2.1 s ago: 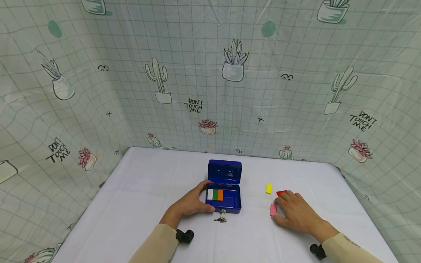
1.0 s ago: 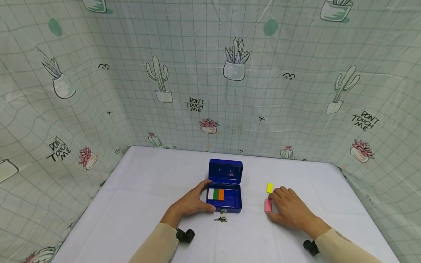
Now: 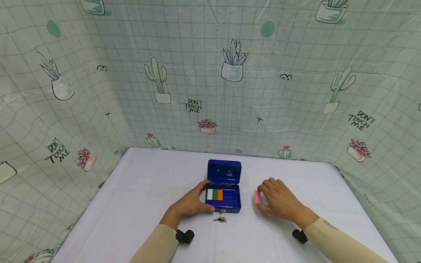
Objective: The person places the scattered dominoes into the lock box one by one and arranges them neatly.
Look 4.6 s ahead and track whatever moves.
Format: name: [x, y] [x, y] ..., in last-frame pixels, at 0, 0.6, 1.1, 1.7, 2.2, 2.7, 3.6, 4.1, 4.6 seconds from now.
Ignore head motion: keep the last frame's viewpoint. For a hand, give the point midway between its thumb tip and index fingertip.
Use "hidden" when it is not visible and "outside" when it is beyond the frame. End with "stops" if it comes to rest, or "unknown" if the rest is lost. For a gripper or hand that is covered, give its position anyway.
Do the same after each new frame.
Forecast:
pink domino: [257, 197] [249, 193] [236, 191] [230, 191] [227, 192] [226, 194] stops
right hand: [260, 195] [251, 192] [238, 190] [232, 191] [229, 192] [228, 193] [227, 195] [227, 193] [237, 188]

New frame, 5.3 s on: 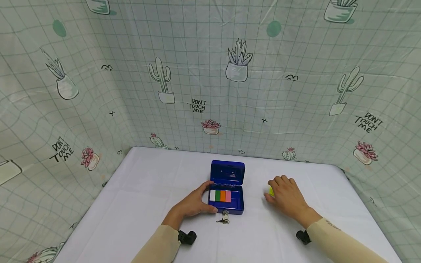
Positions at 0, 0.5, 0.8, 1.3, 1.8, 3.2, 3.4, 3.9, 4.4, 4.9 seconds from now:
red domino: [287, 197] [287, 198] [287, 199] [289, 196] [288, 196] [276, 192] [271, 190] [260, 190] [247, 191] [237, 192]
right hand: [269, 188] [281, 197] [285, 197] [291, 196] [290, 196] [278, 191] [274, 190] [263, 189] [251, 190] [239, 192]

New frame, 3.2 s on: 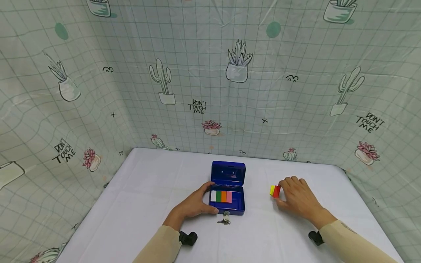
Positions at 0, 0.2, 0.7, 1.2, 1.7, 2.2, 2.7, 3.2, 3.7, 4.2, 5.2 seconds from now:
red domino: [277, 192] [271, 191] [261, 190] [248, 192] [237, 193] [235, 195] stops
right hand: [279, 192] [275, 190] [264, 190] [252, 191] [240, 193] [238, 195] [238, 196] [237, 196] [237, 197] [236, 196] [253, 189]

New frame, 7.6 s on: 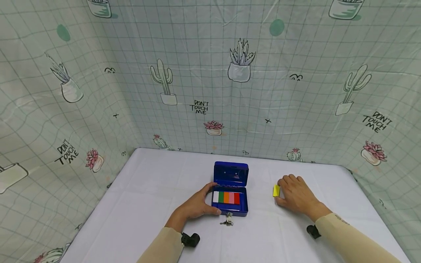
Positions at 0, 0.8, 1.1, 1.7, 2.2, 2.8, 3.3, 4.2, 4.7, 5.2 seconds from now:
yellow domino: [276, 191] [269, 189] [266, 188] [256, 188] [246, 191] [241, 195] stops
right hand: [278, 190] [272, 188] [269, 188] [259, 187] [248, 191] [243, 195] stops

